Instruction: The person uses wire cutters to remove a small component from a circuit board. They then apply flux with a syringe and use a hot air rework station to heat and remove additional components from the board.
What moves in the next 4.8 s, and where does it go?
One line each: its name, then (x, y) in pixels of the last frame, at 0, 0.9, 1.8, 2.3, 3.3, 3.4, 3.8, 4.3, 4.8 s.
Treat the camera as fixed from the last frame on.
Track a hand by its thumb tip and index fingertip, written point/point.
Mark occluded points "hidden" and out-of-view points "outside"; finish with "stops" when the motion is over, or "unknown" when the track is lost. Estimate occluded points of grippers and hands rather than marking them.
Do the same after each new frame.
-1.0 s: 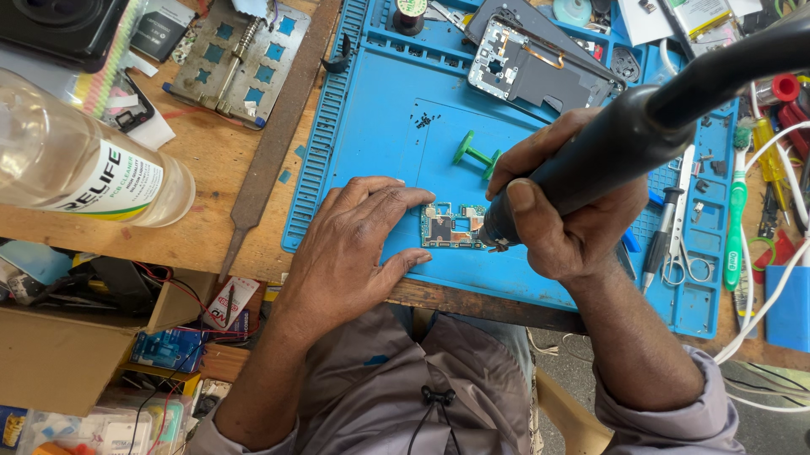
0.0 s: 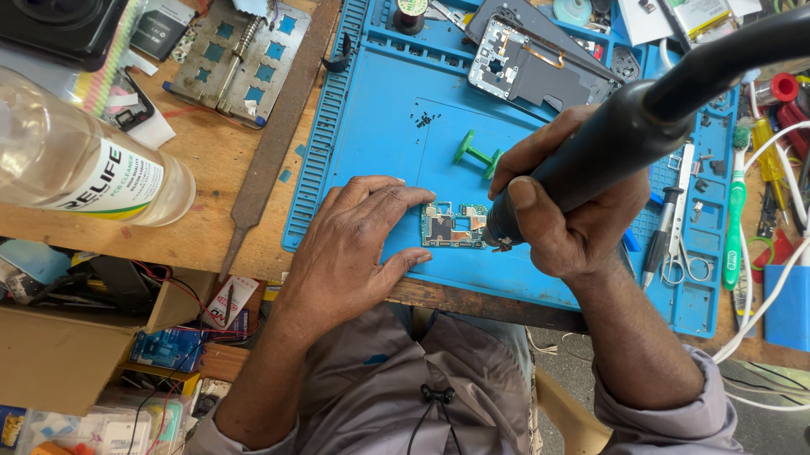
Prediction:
black hot air gun handpiece: (595, 155) (655, 333) (658, 313) (662, 239) (640, 118) (649, 108) (592, 75) (532, 92) (537, 132)
right hand: (523, 172)/(546, 128) (647, 335)/(679, 309) (643, 304)/(675, 287) (690, 222)/(704, 209) (633, 94)/(631, 95) (632, 88)/(633, 86) (566, 59)/(581, 47) (482, 104)/(509, 83) (488, 154)/(520, 126)

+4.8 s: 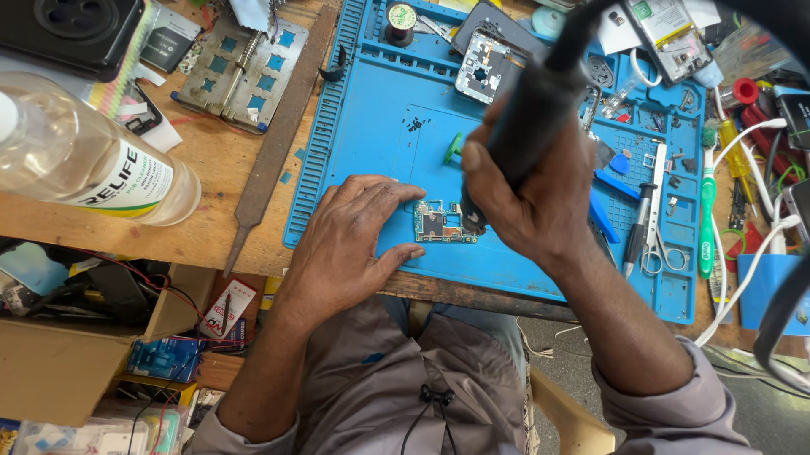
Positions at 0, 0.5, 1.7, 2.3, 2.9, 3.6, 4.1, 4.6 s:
black hot air gun handpiece: (521, 133) (581, 345) (598, 323) (605, 316) (634, 179) (628, 152) (619, 147) (609, 147)
right hand: (477, 155)/(506, 128) (542, 347)/(591, 307) (568, 330)/(628, 291) (573, 321)/(631, 278) (624, 167)/(640, 157) (613, 133)/(618, 131) (602, 133)/(607, 127) (574, 138)/(599, 127)

